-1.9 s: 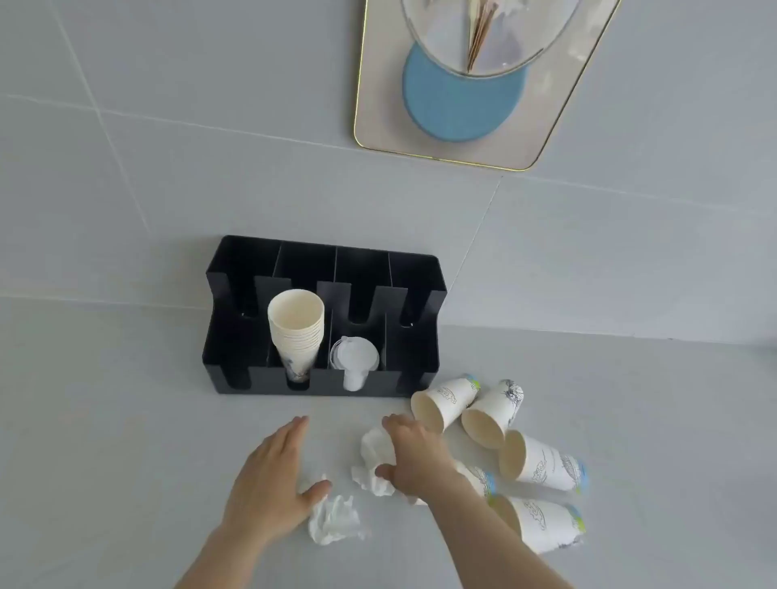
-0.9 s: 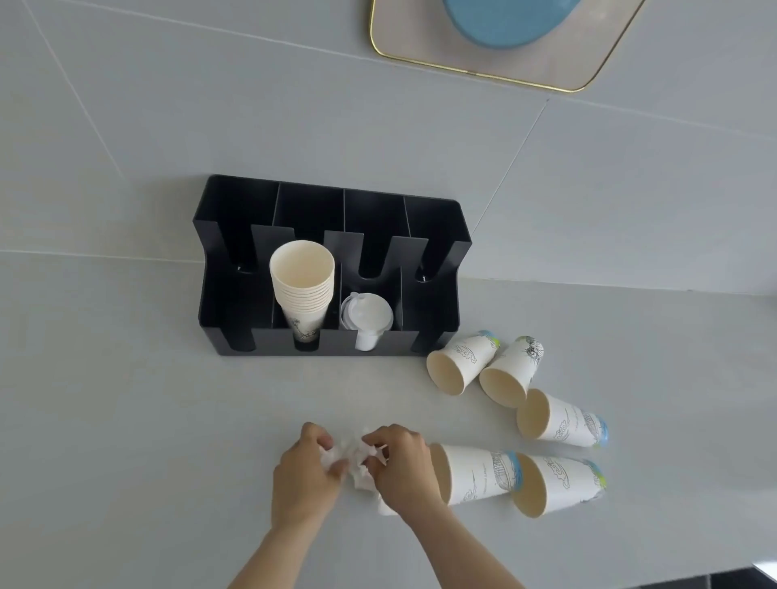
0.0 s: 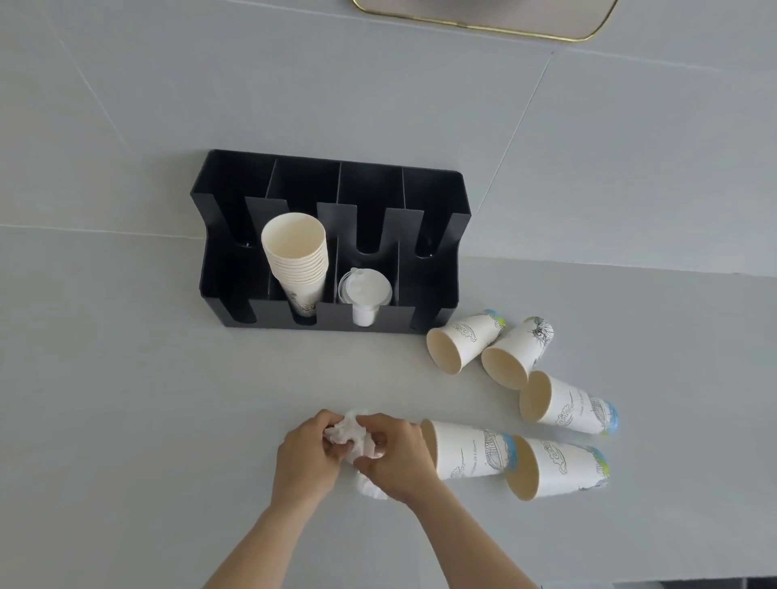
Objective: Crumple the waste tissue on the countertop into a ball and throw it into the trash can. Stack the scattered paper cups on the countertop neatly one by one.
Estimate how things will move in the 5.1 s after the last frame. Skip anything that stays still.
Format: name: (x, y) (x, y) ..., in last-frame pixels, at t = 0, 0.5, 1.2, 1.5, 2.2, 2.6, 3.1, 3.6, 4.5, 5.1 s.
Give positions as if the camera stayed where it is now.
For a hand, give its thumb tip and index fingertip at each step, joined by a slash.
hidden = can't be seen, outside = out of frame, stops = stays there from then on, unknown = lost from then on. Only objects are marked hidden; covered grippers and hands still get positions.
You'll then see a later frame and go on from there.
crumpled white tissue: (352, 440) (303, 467) outside outside outside outside outside outside hidden hidden
white printed paper cup: (469, 451) (469, 451) (469, 451) (469, 451) (469, 451) (469, 451) (469, 451) (469, 451) (469, 451) (485, 426)
left hand: (346, 444)/(346, 435) (306, 475)/(298, 467) outside outside outside outside outside outside (476, 455)/(465, 372) (461, 452)/(461, 400)
right hand: (356, 461)/(358, 421) (333, 498)/(301, 448) outside outside outside outside outside outside/(47, 530) (517, 457)/(532, 396) (525, 481)/(528, 411)

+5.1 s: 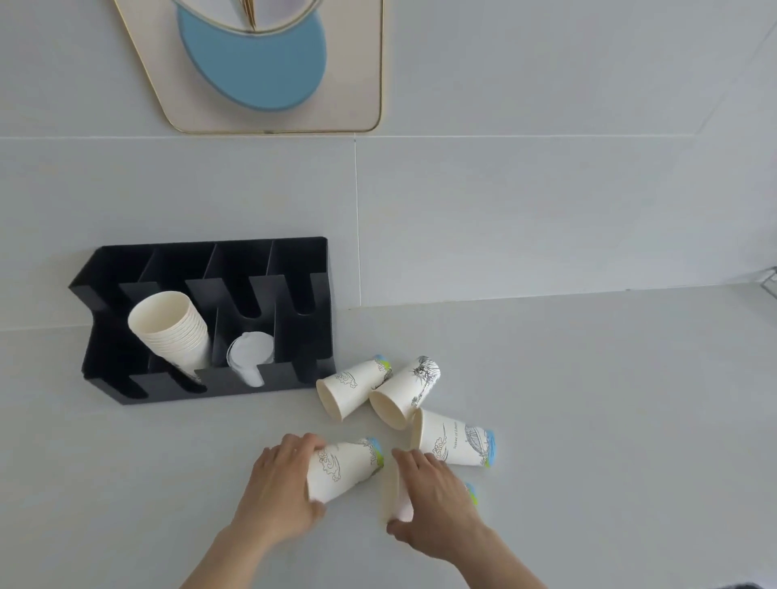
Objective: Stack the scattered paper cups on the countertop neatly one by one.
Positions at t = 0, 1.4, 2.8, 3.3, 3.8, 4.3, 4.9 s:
white printed paper cup: (342, 469) (341, 485) (338, 475) (341, 474) (342, 470) (343, 479) (343, 470)
white printed paper cup: (413, 495) (339, 465) hidden hidden hidden hidden hidden
white printed paper cup: (453, 440) (453, 440) (339, 455) (342, 460) (342, 458) (345, 473) hidden
white printed paper cup: (404, 392) (404, 392) (404, 392) (404, 392) (436, 423) (351, 406) (344, 454)
left hand: (323, 500)/(326, 447) (362, 511)/(326, 429) (359, 500)/(330, 435) (364, 499)/(323, 426) (363, 498)/(325, 425) (366, 497)/(327, 427) (357, 496)/(320, 421)
right hand: (389, 522)/(395, 448) (339, 497)/(354, 418) (324, 492)/(348, 404) (351, 464)/(364, 404) (432, 451)/(399, 402) (345, 431)/(365, 353) (337, 488)/(344, 411)

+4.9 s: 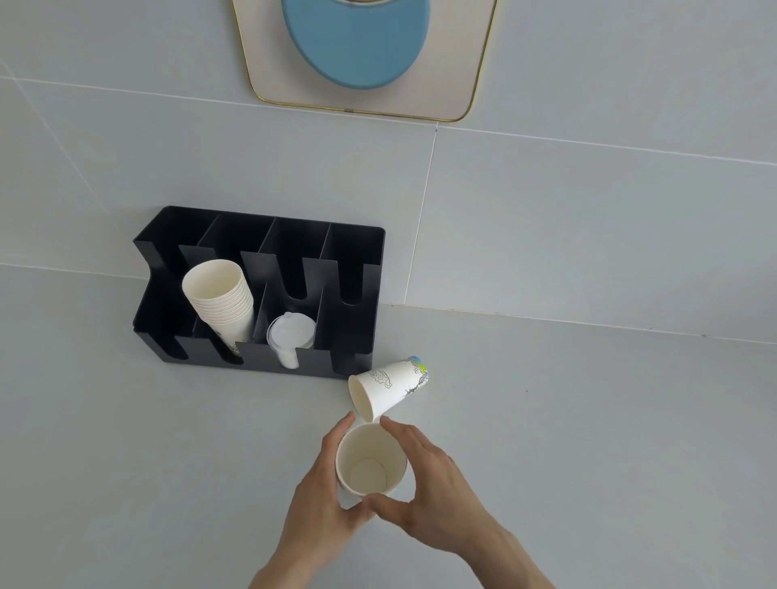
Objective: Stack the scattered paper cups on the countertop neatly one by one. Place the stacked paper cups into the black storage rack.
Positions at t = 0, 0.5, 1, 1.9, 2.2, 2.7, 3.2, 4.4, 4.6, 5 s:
white printed paper cup: (369, 476) (369, 475) (369, 477) (365, 480) (370, 479) (372, 480) (373, 480) (254, 300) (199, 249) (170, 230)
white printed paper cup: (387, 386) (375, 387) (406, 403) (372, 456) (374, 459) (372, 457) (373, 457) (258, 243) (205, 188) (177, 183)
left hand: (380, 507)/(354, 420) (386, 509)/(356, 425) (390, 508)/(357, 424) (389, 506)/(362, 430) (395, 503)/(359, 424) (358, 522)/(336, 436) (340, 441)/(346, 459) (217, 205)/(227, 240) (159, 146)/(171, 184) (137, 151)/(147, 182)
right hand: (363, 496)/(380, 415) (394, 410)/(374, 362) (390, 429)/(386, 387) (363, 500)/(382, 406) (365, 488)/(386, 406) (386, 463)/(412, 405) (406, 455)/(416, 468) (285, 220)/(289, 242) (227, 161)/(239, 188) (194, 164)/(202, 182)

